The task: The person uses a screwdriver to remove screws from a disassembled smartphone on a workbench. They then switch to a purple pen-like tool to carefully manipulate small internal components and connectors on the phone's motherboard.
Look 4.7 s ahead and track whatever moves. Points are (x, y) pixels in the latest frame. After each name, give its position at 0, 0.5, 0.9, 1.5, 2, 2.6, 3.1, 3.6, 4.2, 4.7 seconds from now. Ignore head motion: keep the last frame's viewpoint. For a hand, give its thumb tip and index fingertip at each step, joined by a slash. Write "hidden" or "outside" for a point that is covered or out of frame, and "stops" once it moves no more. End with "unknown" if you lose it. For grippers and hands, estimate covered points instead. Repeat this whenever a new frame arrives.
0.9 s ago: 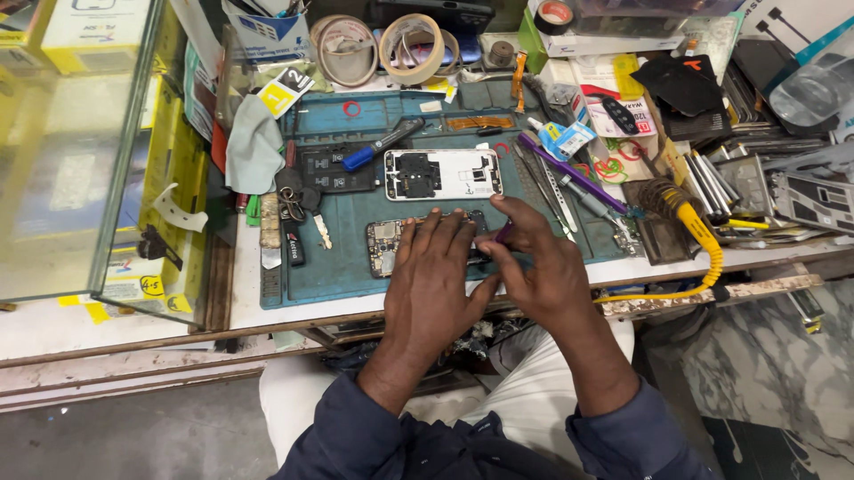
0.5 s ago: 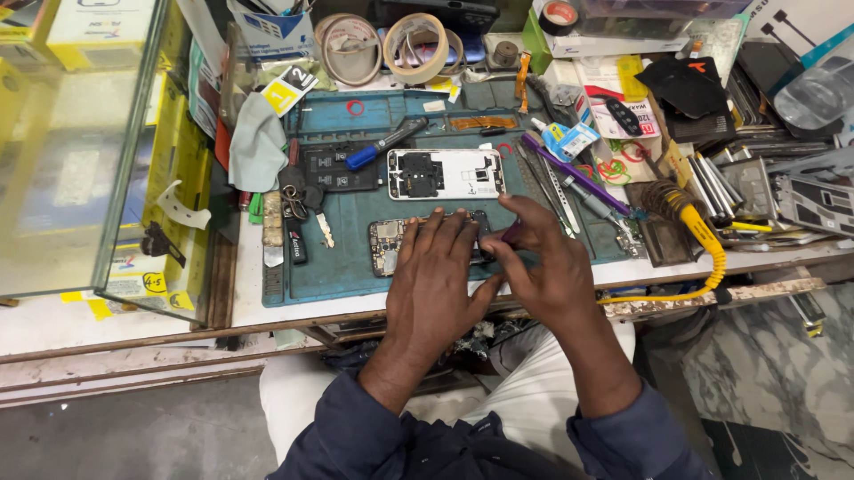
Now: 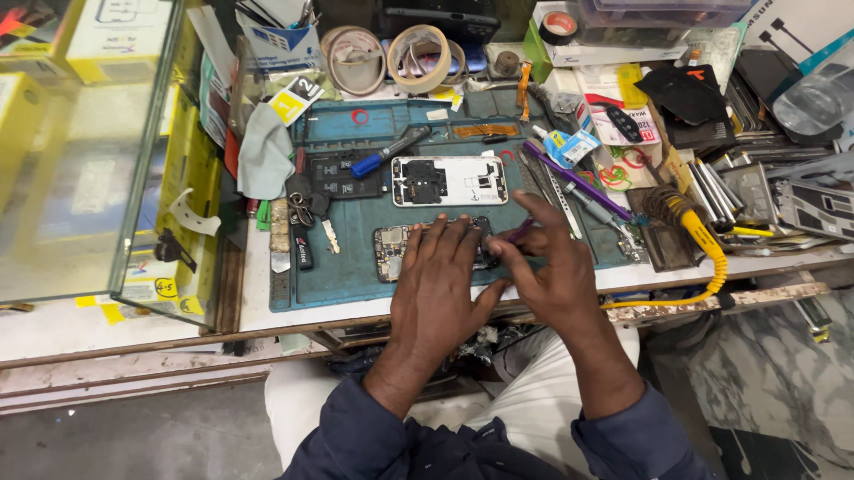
purple screwdriver: (515, 235) (560, 211) (564, 212) (564, 214) (560, 215) (544, 230) (520, 226) (516, 224) stops
left hand: (504, 282)/(473, 228) (507, 280)/(478, 222) (504, 274)/(472, 220) (511, 280)/(477, 220) (508, 276)/(466, 213) (494, 277)/(467, 202) (494, 275)/(471, 203) (494, 276)/(468, 198) (471, 237)/(466, 225) (465, 234)/(469, 226)
right hand: (500, 246)/(526, 193) (541, 213)/(590, 170) (543, 215)/(593, 170) (543, 216)/(592, 172) (540, 218)/(589, 173) (524, 233)/(534, 188) (495, 233)/(508, 236) (492, 234)/(509, 238) (491, 233)/(502, 228) (490, 234)/(503, 227)

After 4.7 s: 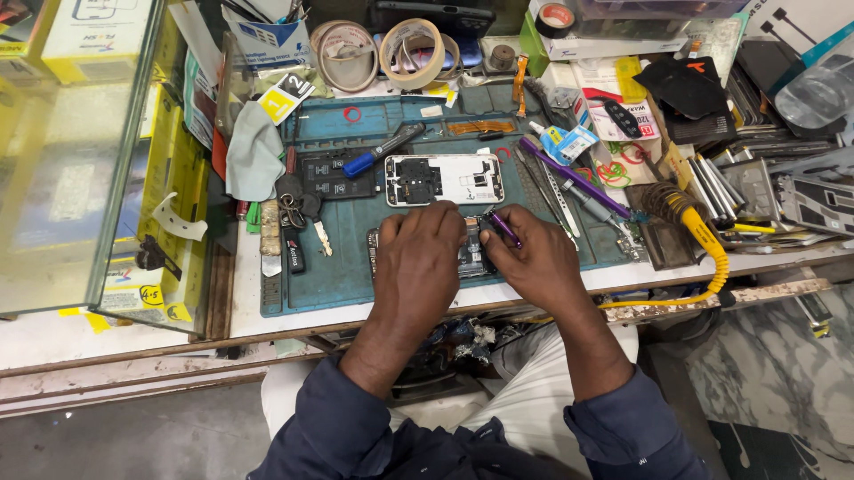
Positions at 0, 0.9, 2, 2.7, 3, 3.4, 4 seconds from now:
purple screwdriver: (504, 228) (504, 231) (504, 228) (502, 231) (513, 224) (522, 218) (457, 160)
left hand: (457, 236)/(460, 228) (457, 242)/(457, 240) (365, 284)/(365, 282) (382, 258)/(360, 255) (383, 255)/(361, 255) (386, 254)/(368, 247) (385, 252)/(367, 223)
right hand: (483, 235)/(497, 228) (483, 236)/(497, 229) (482, 234)/(497, 226) (480, 235)/(494, 228) (497, 226)/(494, 224) (506, 227)/(489, 214) (440, 180)/(440, 151)

